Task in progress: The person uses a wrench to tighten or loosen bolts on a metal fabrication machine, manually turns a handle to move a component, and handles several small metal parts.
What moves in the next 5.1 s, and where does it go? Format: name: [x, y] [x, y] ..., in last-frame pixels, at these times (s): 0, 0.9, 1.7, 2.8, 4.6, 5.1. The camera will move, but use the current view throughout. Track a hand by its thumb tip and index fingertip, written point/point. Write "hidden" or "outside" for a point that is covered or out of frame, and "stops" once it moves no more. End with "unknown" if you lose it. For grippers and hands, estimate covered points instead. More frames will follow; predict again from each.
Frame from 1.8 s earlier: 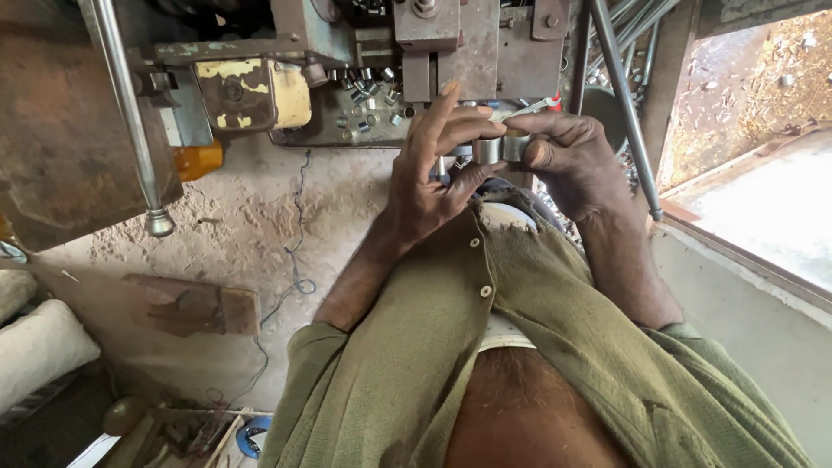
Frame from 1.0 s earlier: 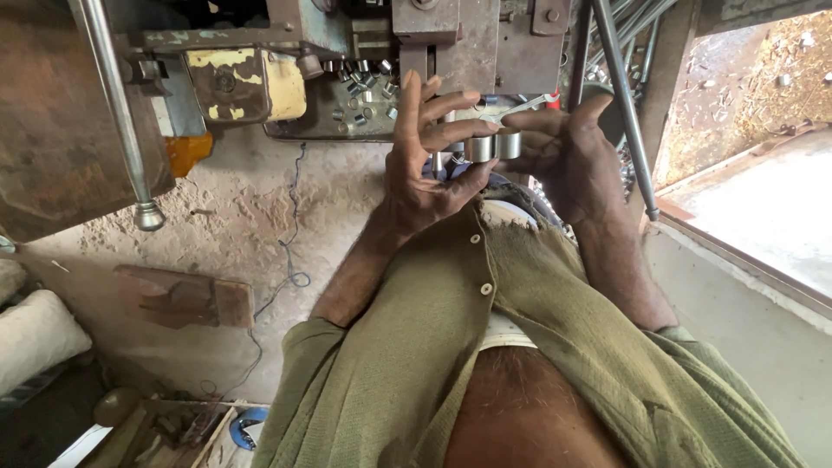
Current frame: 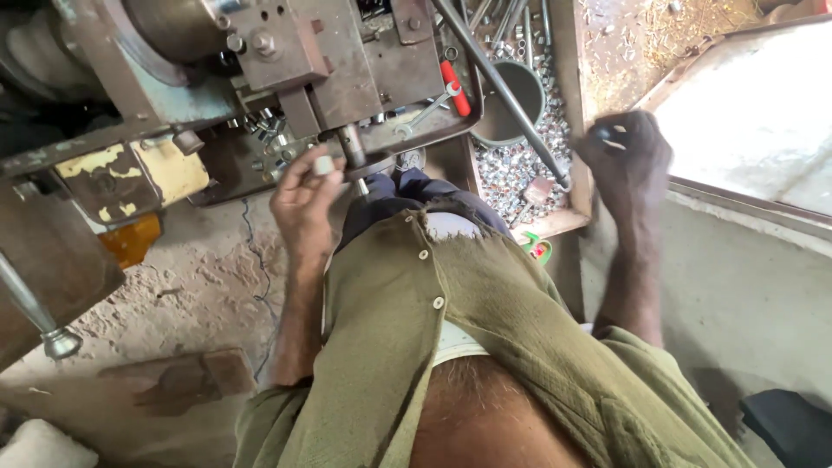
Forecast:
left hand: [332, 175]/[314, 150] [292, 181]/[297, 180] [306, 207]/[330, 224] unknown
right hand: [571, 148]/[590, 134] [507, 102]/[526, 102] [391, 54]/[430, 2] [429, 75]/[454, 74] [625, 40]/[639, 61] outside

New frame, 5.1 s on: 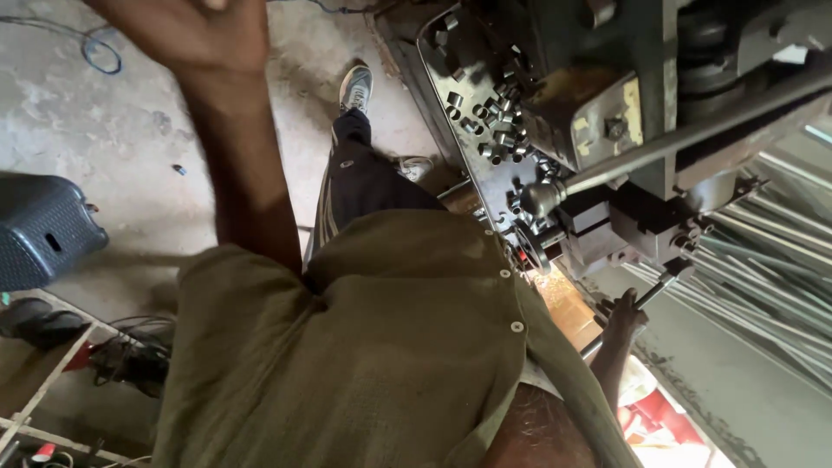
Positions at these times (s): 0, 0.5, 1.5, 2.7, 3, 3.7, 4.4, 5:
right hand: [633, 282]/[619, 292] [647, 275]/[632, 286] [639, 280]/[627, 289] [649, 266]/[626, 276] [650, 264]/[628, 275] [660, 272]/[638, 281] stops

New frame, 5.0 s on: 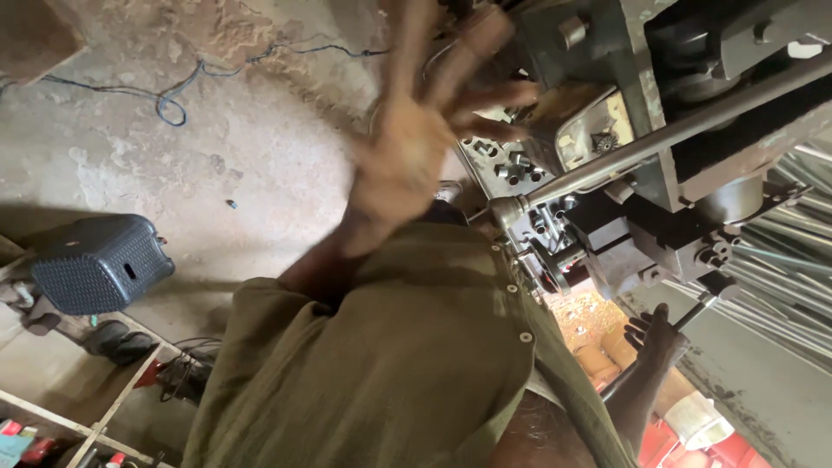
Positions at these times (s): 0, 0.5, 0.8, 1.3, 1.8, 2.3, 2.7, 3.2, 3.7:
left hand: [359, 138]/[413, 29] [308, 85]/[352, 87] [309, 73]/[359, 67] [336, 56]/[366, 35] [367, 19]/outside [561, 225]/[599, 200] [562, 230]/[610, 205] [568, 228]/[608, 204] [570, 221]/[609, 207]

